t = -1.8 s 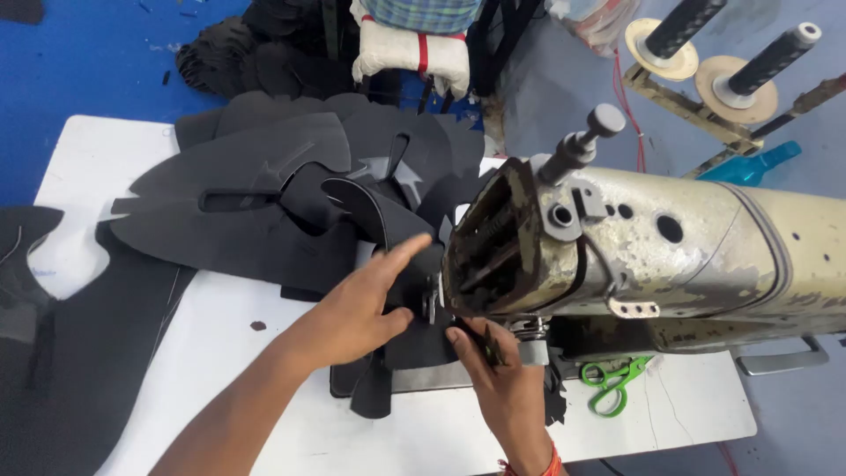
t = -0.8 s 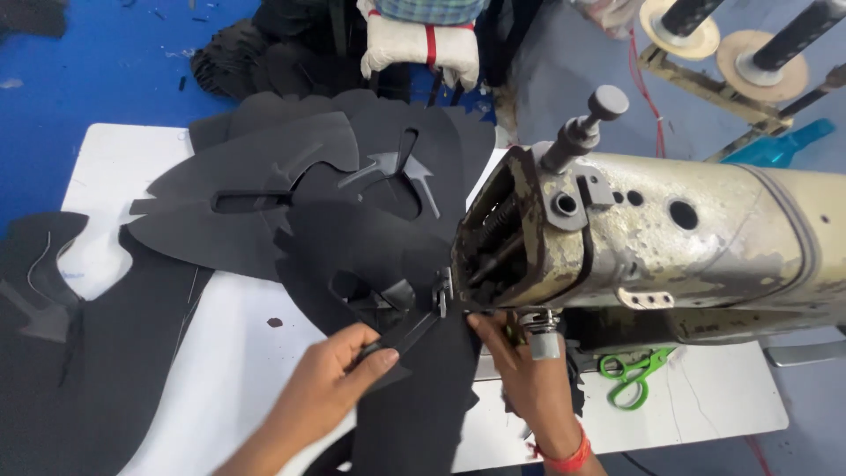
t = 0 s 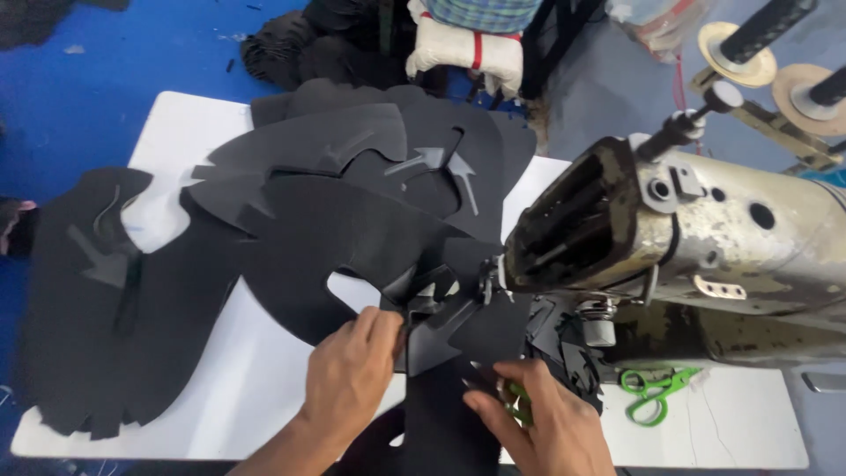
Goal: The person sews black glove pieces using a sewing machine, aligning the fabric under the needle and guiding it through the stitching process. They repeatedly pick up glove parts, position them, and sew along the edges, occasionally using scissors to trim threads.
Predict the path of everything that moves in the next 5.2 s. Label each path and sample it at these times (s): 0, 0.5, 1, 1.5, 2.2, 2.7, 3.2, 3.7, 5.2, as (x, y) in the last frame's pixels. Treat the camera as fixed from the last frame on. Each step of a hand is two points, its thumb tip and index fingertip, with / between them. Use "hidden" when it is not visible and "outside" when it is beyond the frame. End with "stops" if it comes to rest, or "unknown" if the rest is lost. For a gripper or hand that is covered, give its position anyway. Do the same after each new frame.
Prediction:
black fabric cut-out piece: (330, 245) (312, 205) (324, 136) (245, 237) stops
black fabric cut-out piece: (452, 370) (429, 402) (456, 361) (497, 389) (511, 376) (516, 367) (495, 368) (411, 335) (501, 321)
green-handled thread snips: (513, 399) (449, 348) (531, 388) (554, 357) (560, 352) (531, 362) (505, 370) (481, 378) (612, 365)
left hand: (399, 333)/(390, 331) (398, 324)/(395, 322) (386, 255)/(373, 205) (466, 361)/(457, 327) (462, 369)/(453, 318) (465, 337)/(455, 285) (459, 311)/(467, 260) (461, 259)/(469, 235) (468, 314)/(470, 308)
right hand: (468, 396)/(507, 366) (419, 340)/(449, 329) (483, 380)/(515, 349) (514, 364)/(516, 344) (525, 349)/(529, 332) (525, 312)/(531, 300) (525, 319)/(528, 323) (452, 366)/(451, 358) (571, 360)/(565, 332)

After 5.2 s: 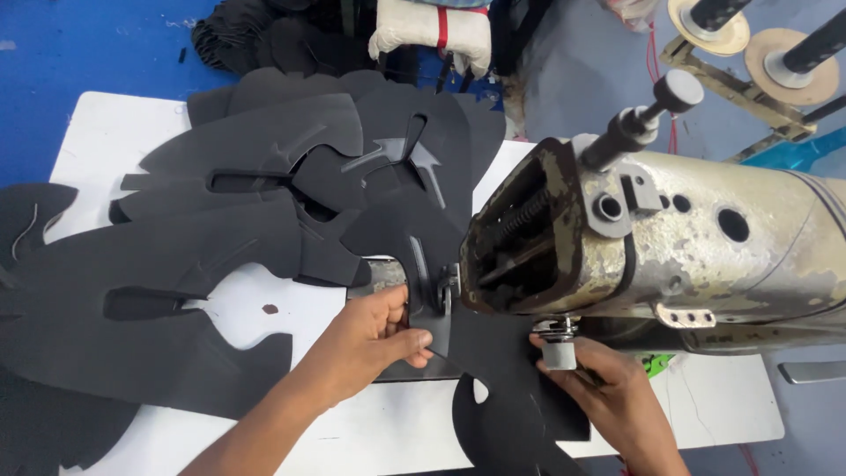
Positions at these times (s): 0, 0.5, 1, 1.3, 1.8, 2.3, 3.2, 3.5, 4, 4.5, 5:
black fabric cut-out piece: (139, 284) (139, 284) (139, 284) (139, 284) (139, 284) (139, 284) (139, 284) (152, 344) (139, 133) (288, 121) (358, 83)
black fabric cut-out piece: (469, 337) (434, 271) (432, 261) (437, 267) (392, 276) (388, 284) (409, 270) stops
pile of black fabric pieces: (311, 159) (311, 159) (311, 159) (311, 159) (311, 159) (311, 159) (311, 159) (311, 159) (311, 159) (311, 159) (412, 96)
green-handled thread snips: (588, 377) hidden hidden hidden hidden (486, 352) (440, 436) (448, 430) (455, 422) (447, 423) (439, 424)
left hand: (430, 336)/(434, 326) (420, 306)/(422, 300) (414, 292)/(410, 295) (415, 290)/(406, 270) (396, 287)/(381, 275) (391, 322)/(354, 318) (324, 244)/(315, 232) (226, 281)/(203, 208) (259, 107)/(273, 91) (333, 281)/(317, 266) (326, 167)/(291, 148)
right hand: (546, 373)/(539, 343) (567, 332)/(572, 336) (566, 318)/(563, 307) (567, 338)/(566, 325) (581, 325)/(588, 323) (447, 336)/(456, 325) (435, 426)/(432, 410) (439, 414)/(439, 409) (448, 419)/(445, 400) (433, 405)/(429, 398) (439, 419)/(438, 401)

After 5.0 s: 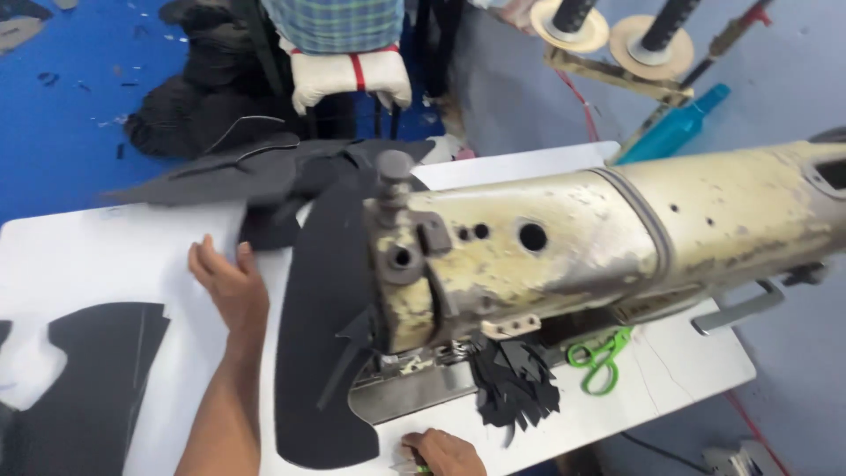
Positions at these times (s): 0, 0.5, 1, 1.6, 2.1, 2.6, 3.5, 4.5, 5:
black fabric cut-out piece: (73, 410) (73, 410) (73, 410) (73, 410) (73, 410) (53, 460) outside outside outside
green-handled thread snips: (418, 463) (433, 457) hidden hidden (599, 308) (608, 344) (634, 443) outside outside
gray arrow-shaped patch: hidden hidden hidden hidden hidden hidden (582, 395) (439, 475) (445, 461)
left hand: (248, 243)/(213, 234) (274, 355)/(263, 333) (327, 456)/(317, 432) (338, 457)/(323, 427) (208, 420)/(212, 407) (118, 400)/(39, 413) outside outside/(414, 459) outside/(416, 452)
right hand: (418, 458)/(412, 440) (434, 460)/(419, 438) (495, 306)/(489, 303) (509, 325)/(501, 315) (596, 308)/(598, 291) unknown

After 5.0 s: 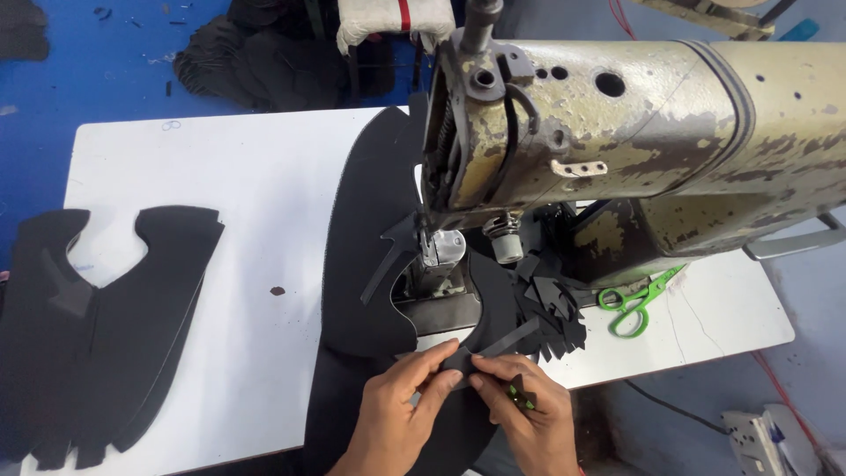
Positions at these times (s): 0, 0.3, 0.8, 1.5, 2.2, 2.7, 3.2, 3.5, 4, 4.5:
black fabric cut-out piece: (436, 416) (396, 392) (370, 370) (348, 299) (326, 312) (320, 267) (342, 231) (347, 222) stops
green-handled thread snips: (521, 394) (574, 376) (485, 305) hidden hidden (447, 273) (450, 283) (455, 284) (491, 290) (465, 309)
gray arrow-shaped patch: (478, 354) (451, 354) (437, 324) (409, 272) (402, 274) (391, 263) (401, 240) (404, 245) stops
left hand: (456, 379)/(453, 342) (423, 360)/(427, 327) (421, 323)/(431, 297) (399, 257)/(397, 251) (384, 265)/(382, 237) (380, 228)/(385, 198) (396, 192)/(402, 163) (367, 297)/(330, 245) (412, 295)/(399, 267) (417, 304)/(404, 267)
right hand: (481, 384)/(479, 359) (531, 351)/(530, 331) (462, 323)/(462, 307) (459, 270)/(445, 256) (436, 271)/(428, 252) (423, 288)/(430, 270) (416, 276)/(444, 296) (419, 274)/(435, 289) (455, 288)/(457, 283) (454, 310)/(426, 271)

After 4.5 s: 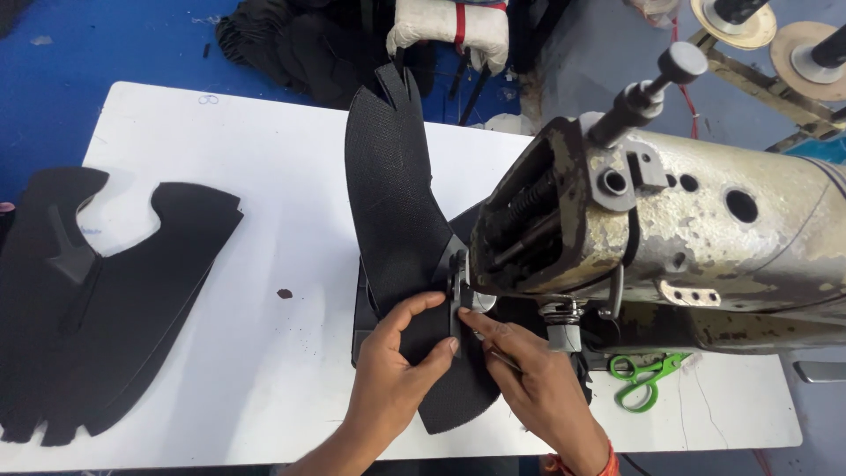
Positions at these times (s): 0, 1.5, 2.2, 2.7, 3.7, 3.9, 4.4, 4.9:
black fabric cut-out piece: (410, 258) (403, 250) (411, 223) (409, 219) (408, 372) (424, 380) (461, 398) (438, 389)
green-handled thread snips: (502, 360) (474, 361) (504, 324) (507, 304) (522, 336) (526, 325) (562, 388) (478, 418)
gray arrow-shaped patch: (453, 280) (445, 256) (451, 230) (447, 224) (391, 341) (407, 356) (428, 371) (420, 363)
left hand: (454, 345)/(444, 301) (442, 325)/(434, 283) (444, 307)/(432, 250) (433, 297)/(429, 235) (398, 331)/(370, 329) (406, 346)/(376, 347) (422, 371)/(398, 370) (412, 355)/(391, 349)
right hand: (489, 357)/(469, 311) (475, 356)/(448, 301) (489, 324)/(485, 300) (497, 307)/(492, 290) (487, 323)/(496, 333) (495, 310)/(502, 321) (533, 363)/(529, 347) (462, 423)/(464, 395)

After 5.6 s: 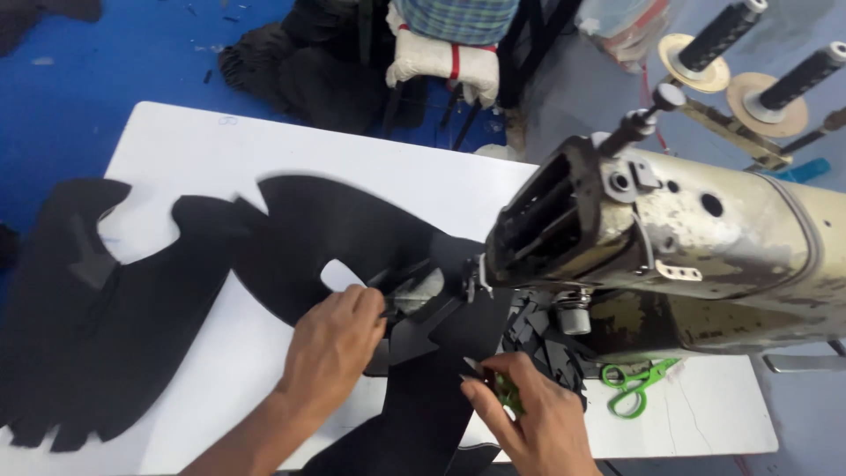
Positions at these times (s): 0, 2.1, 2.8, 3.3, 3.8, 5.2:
black fabric cut-out piece: (330, 245) (295, 260) (294, 260) (312, 234) (411, 110) hidden
black fabric cut-out piece: (430, 377) (450, 358) (450, 358) (450, 358) (450, 358) (491, 373)
green-handled thread snips: (494, 383) hidden hidden hidden (532, 417) (539, 337)
gray arrow-shaped patch: (420, 333) (420, 333) (420, 333) (420, 333) (420, 333) (459, 351)
left hand: (387, 326)/(377, 321) (298, 359)/(257, 333) (285, 359)/(264, 333) (283, 309)/(291, 282) (417, 265)/(405, 248) (450, 367)/(439, 323)

